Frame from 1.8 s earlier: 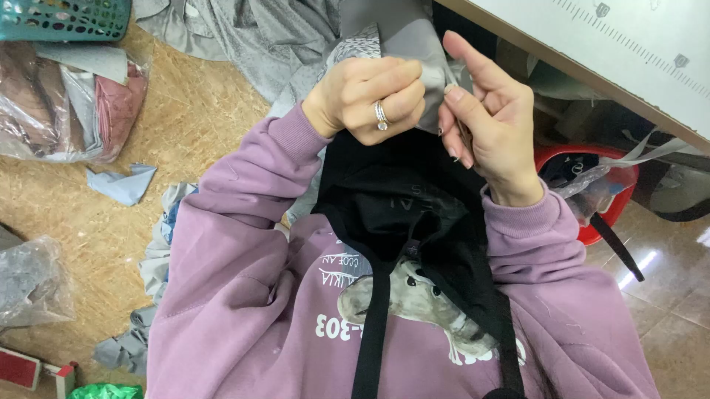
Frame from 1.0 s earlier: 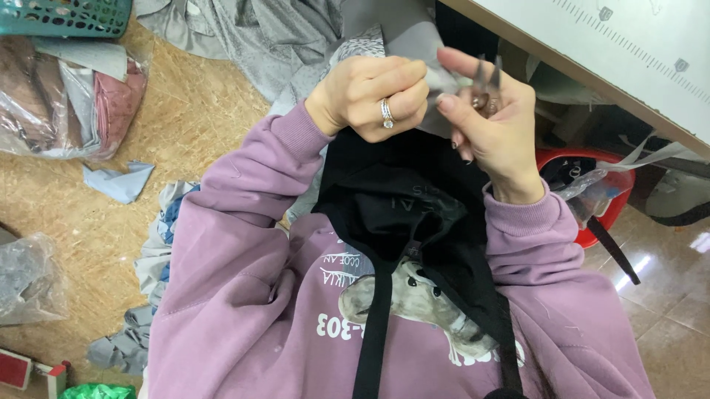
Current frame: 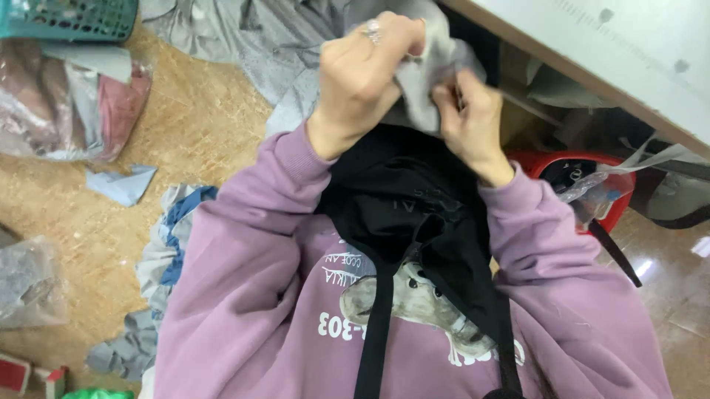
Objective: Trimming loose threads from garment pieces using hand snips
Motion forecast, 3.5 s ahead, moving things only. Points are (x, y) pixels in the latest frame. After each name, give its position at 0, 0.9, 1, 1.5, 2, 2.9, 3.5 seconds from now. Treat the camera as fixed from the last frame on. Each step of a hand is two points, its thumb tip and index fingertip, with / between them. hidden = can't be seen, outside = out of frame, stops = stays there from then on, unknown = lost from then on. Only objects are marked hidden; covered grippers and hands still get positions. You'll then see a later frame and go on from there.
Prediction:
gray garment with patterned panel: (424, 69) (437, 87) (438, 84) (440, 79) (441, 78) (440, 79) (433, 111)
metal thread snips: (458, 94) (674, 32) (668, 30) (485, 89) (477, 90) (492, 98) (497, 118)
left hand: (410, 28)/(413, 48) (448, 45)/(412, 81) (451, 45)/(433, 85) (456, 39)/(428, 75) (456, 38)/(433, 76) (454, 46)/(456, 74) (455, 84)/(449, 115)
right hand: (440, 86)/(447, 97) (634, 1)/(654, 19) (620, 7)/(641, 49) (467, 91)/(473, 31) (460, 94)/(468, 31) (452, 88)/(463, 52) (478, 95)/(479, 103)

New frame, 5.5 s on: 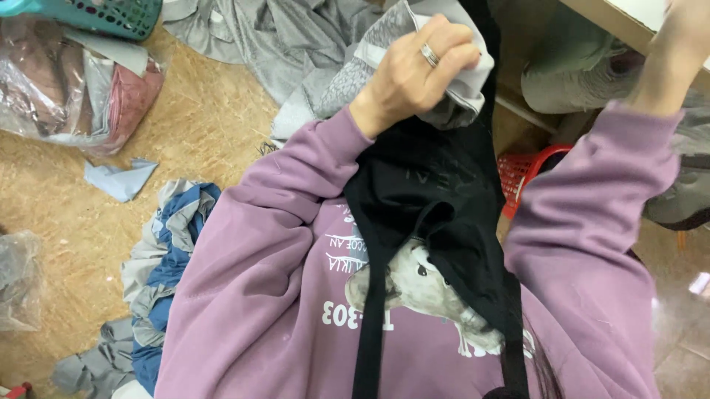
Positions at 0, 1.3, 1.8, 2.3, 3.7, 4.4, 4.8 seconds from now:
gray garment with patterned panel: (433, 61) (418, 28) (425, 31) (430, 52) (445, 20) (446, 23) (445, 26)
metal thread snips: hidden (462, 81) (491, 80) (492, 43) (485, 45) (481, 49) (502, 54)
left hand: (468, 53)/(468, 57) (435, 53)/(435, 66) (440, 51)/(440, 61) (448, 43)/(452, 19) outside/(454, 22) outside/(454, 25) outside/(447, 22)

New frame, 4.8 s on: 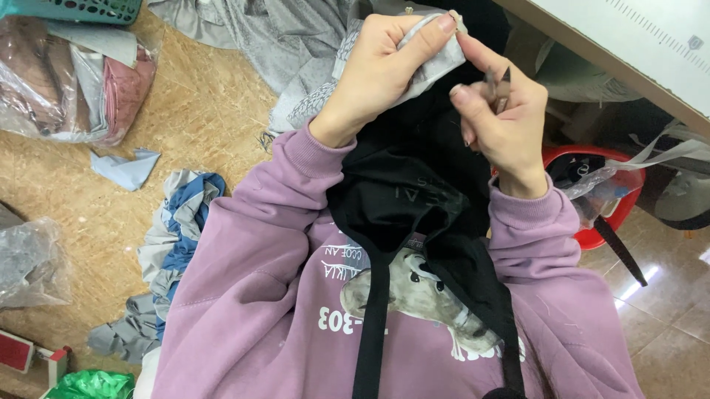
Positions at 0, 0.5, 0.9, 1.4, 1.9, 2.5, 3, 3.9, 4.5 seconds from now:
gray garment with patterned panel: (433, 64) (429, 65) (404, 65) (335, 16) (397, 43) (416, 32) (407, 34) (408, 37) (387, 53)
metal thread snips: (497, 91) (498, 73) (454, 102) hidden hidden (547, 51) (457, 86) (468, 75) hidden
left hand: (452, 20)/(432, 67) (450, 26)/(430, 71) (423, 44)/(397, 68) (375, 25)/(379, 46) (403, 35)/(408, 39) (412, 51)/(418, 71) (423, 72)/(423, 79) (415, 54)/(416, 58) (391, 31)/(390, 41)
right hand: (453, 85)/(462, 38) (475, 43)/(480, 55) (425, 77)/(429, 91) outside/(693, 14) outside/(667, 12) (537, 51)/(551, 1) (443, 85)/(455, 21) (449, 50)/(453, 60) (404, 59)/(411, 68)

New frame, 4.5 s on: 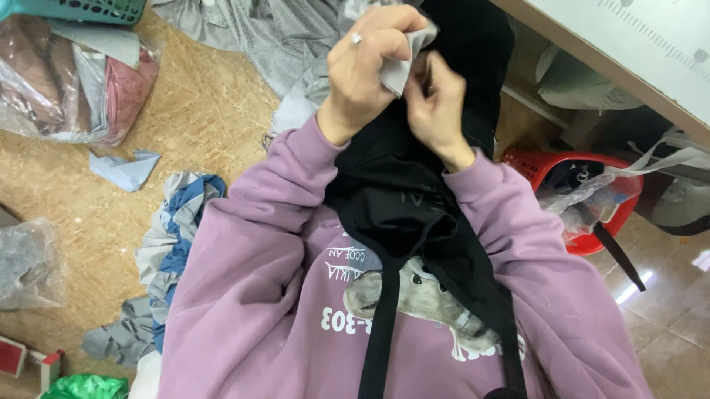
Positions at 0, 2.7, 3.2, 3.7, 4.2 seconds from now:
gray garment with patterned panel: (397, 61) (445, 48) (452, 50) stops
metal thread snips: hidden (660, 16) (493, 68) (491, 68) (503, 58)
left hand: (405, 40)/(403, 50) outside/(434, 55) (469, 6)/(481, 48) (470, 4)/(483, 48) (467, 9)/(438, 60)
right hand: (412, 66)/(418, 76) outside (482, 69)/(482, 21) (479, 67)/(476, 19) (488, 58)/(486, 16)

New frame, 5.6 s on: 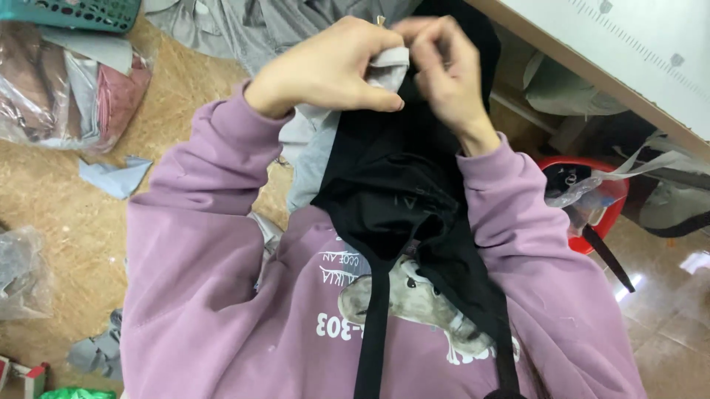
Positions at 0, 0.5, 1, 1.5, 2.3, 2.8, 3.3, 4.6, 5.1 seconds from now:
gray garment with patterned panel: (388, 69) (392, 77) (394, 66) (394, 70) (363, 80) (363, 79) (350, 85) (312, 91) (337, 71)
metal thread snips: hidden (453, 90) (453, 84) (453, 79) (432, 81) (408, 82) hidden hidden hidden
left hand: (398, 93)/(385, 77) (381, 60)/(369, 87) (386, 52)/(371, 84) (379, 55)/(371, 80) (373, 60)/(375, 59) (372, 66)/(373, 56) (371, 77)/(370, 60) (306, 85)/(291, 90) (372, 31)/(353, 62)
right hand: (418, 45)/(414, 49) (422, 61)/(418, 65) (428, 68)/(420, 70) (424, 80)/(430, 89) (397, 66)/(398, 64) (391, 70)/(395, 76) (366, 72)/(367, 75) unknown

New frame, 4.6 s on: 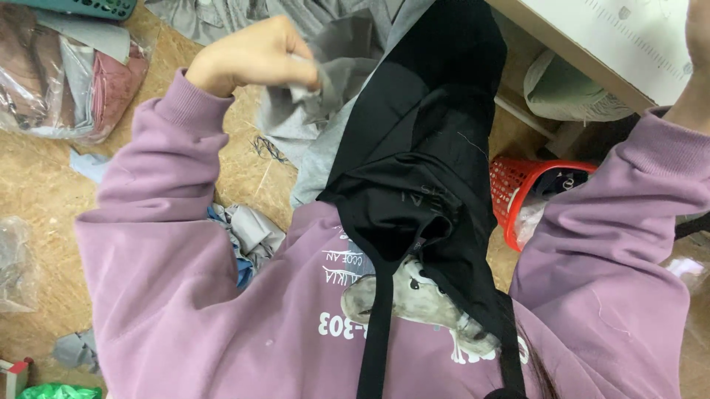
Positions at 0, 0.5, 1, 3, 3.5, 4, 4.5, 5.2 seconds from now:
gray garment with patterned panel: (322, 89) (349, 69) (342, 64) (385, 72) (491, 144) (560, 121) (580, 106) (530, 95)
left hand: (317, 82)/(301, 86) (386, 30)/(365, 61) (359, 15)/(333, 49) outside/(179, 65) (493, 49)/(465, 102) (593, 49)/(534, 105) (619, 41)/(557, 104) (589, 43)/(526, 95)

